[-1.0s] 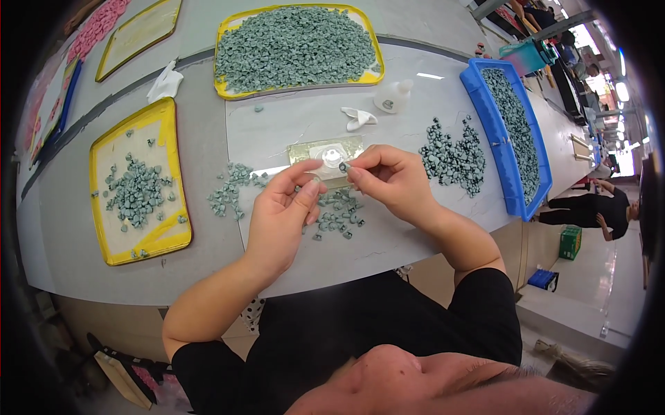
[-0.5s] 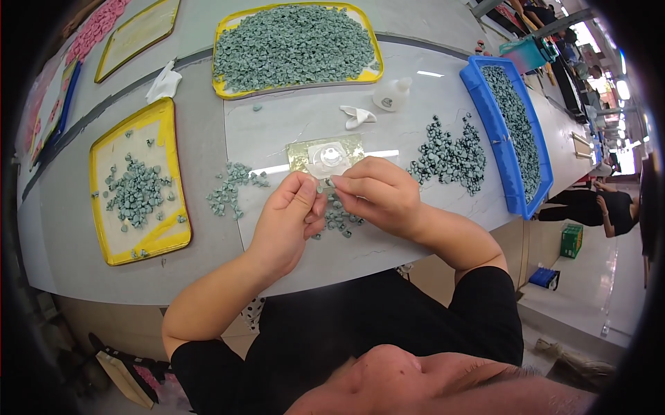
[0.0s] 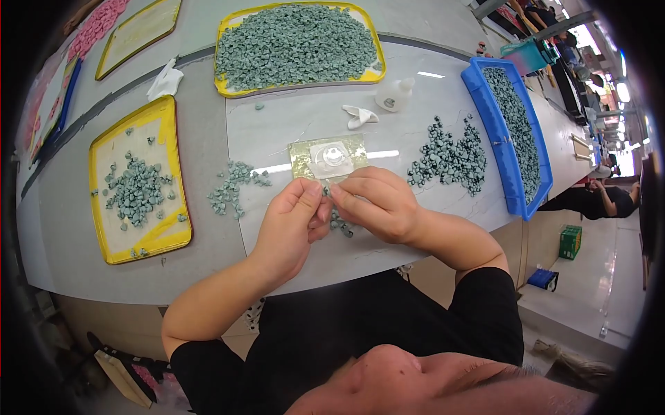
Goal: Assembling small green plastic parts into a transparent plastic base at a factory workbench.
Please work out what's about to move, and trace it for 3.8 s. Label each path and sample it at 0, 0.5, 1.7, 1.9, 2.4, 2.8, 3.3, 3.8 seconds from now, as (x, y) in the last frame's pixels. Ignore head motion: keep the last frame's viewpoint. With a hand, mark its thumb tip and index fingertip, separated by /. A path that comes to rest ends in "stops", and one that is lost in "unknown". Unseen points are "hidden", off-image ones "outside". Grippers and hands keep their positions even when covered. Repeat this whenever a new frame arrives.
left hand: (313, 182)/(319, 200) (317, 188)/(318, 202) (419, 232)/(413, 222) (416, 235)/(413, 222) (425, 242)/(430, 232) (439, 258)/(439, 236) (449, 266)/(448, 256) (439, 258)/(438, 247)
right hand: (344, 206)/(339, 190) (342, 204)/(341, 192) (504, 195)/(499, 193) (504, 204)/(502, 203) (510, 214)/(503, 211) (510, 217)/(502, 208) (477, 278)/(481, 262) (462, 280)/(465, 266)

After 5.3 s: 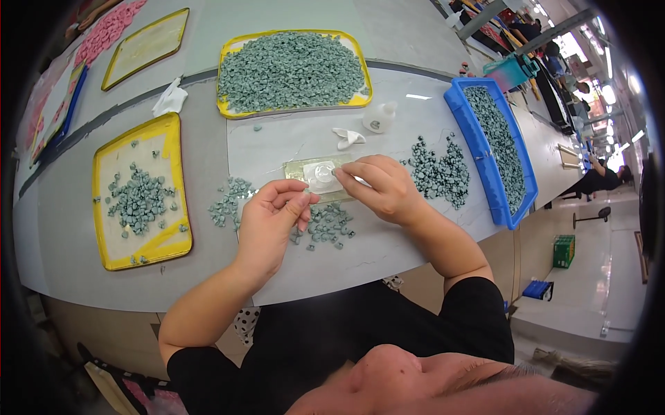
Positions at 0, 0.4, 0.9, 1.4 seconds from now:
small dark green plastic part: (334, 172) (326, 174) (340, 183) (368, 194)
left hand: (303, 194)/(304, 184) (292, 192)/(300, 201) (315, 194)/(319, 209) (344, 201)/(346, 216)
right hand: (355, 187)/(344, 175) (346, 187)/(335, 175) (349, 190)/(349, 187) (377, 207)/(379, 199)

